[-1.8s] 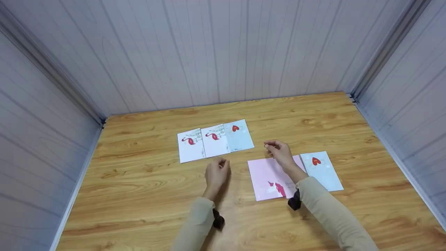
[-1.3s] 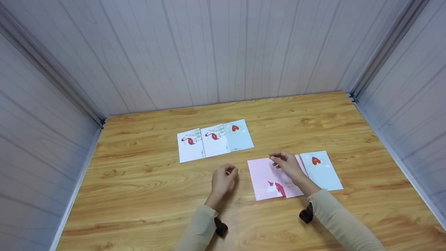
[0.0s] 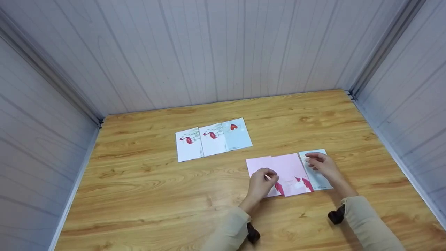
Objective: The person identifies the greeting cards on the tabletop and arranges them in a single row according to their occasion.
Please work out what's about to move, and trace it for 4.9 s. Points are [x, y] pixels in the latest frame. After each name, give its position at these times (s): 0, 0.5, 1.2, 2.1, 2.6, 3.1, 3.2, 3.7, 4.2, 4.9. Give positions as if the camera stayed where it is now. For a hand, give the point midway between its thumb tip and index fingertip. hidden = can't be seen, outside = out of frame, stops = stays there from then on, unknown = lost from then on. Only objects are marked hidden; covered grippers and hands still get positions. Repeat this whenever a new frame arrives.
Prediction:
light blue greeting card with red heart: [318, 169] [318, 169] [318, 169] [319, 169] [319, 169] [319, 169] [319, 168] [320, 166] [317, 161] [310, 155]
left hand: [275, 174] [286, 171] [299, 170] [305, 170] [305, 170] [305, 170] [304, 170] [306, 173] [306, 174] [298, 164]
right hand: [304, 156] [318, 152] [324, 150] [321, 150] [321, 150] [322, 151] [322, 151] [323, 149] [321, 142] [316, 141]

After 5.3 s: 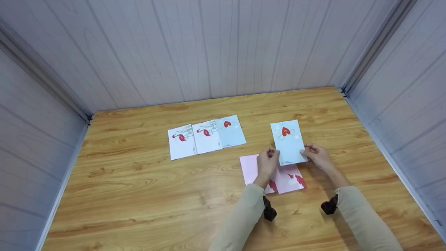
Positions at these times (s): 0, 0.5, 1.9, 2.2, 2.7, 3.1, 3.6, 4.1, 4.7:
light blue greeting card with red heart: [289, 142] [277, 138] [256, 129] stops
left hand: [276, 150] [266, 146] [247, 141] [248, 140] [246, 138] [247, 139] [243, 139] [238, 148] [240, 158]
right hand: [300, 148] [290, 149] [269, 136] [268, 134] [265, 135] [264, 136] [267, 135] [269, 140] [270, 144]

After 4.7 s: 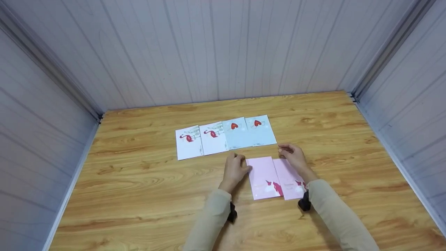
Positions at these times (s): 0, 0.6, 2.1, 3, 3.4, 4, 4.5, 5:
pink greeting card with unicorn: [263, 177] [263, 177] [264, 176] [265, 159] [268, 152] [271, 148] [272, 138] [276, 137]
left hand: [246, 160] [248, 164] [248, 162] [249, 168] [249, 168] [252, 166] [258, 159] [267, 155]
right hand: [277, 147] [277, 148] [271, 154] [279, 140] [283, 135] [283, 136] [280, 147] [288, 147]

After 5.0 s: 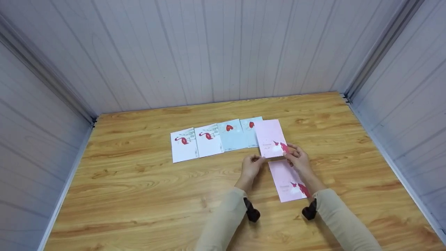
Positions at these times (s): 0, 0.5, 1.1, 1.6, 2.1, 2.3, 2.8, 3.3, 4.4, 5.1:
pink greeting card with unicorn: [271, 138] [276, 137] [282, 132] [281, 130] stops
left hand: [262, 157] [266, 154] [271, 148] [272, 146] [271, 144] [271, 144] [272, 144] [271, 145] [270, 158] [271, 166]
right hand: [283, 148] [288, 146] [294, 140] [294, 138] [292, 136] [292, 135] [293, 136] [292, 137] [293, 150] [294, 158]

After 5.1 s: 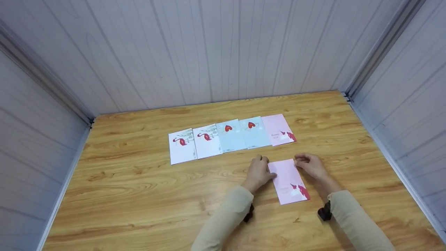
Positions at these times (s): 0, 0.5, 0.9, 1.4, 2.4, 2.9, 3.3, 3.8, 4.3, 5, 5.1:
pink greeting card with unicorn: [289, 181] [289, 181] [289, 181] [289, 180] [291, 168] [293, 165] [293, 162] [291, 148] [302, 140] [306, 130] [305, 129]
left hand: [271, 168] [271, 168] [271, 167] [271, 167] [273, 179] [275, 181] [275, 180] [280, 168] [291, 158] [296, 146] [297, 145]
right hand: [294, 159] [292, 159] [292, 161] [293, 160] [301, 150] [304, 147] [304, 147] [303, 156] [315, 148] [320, 137] [320, 136]

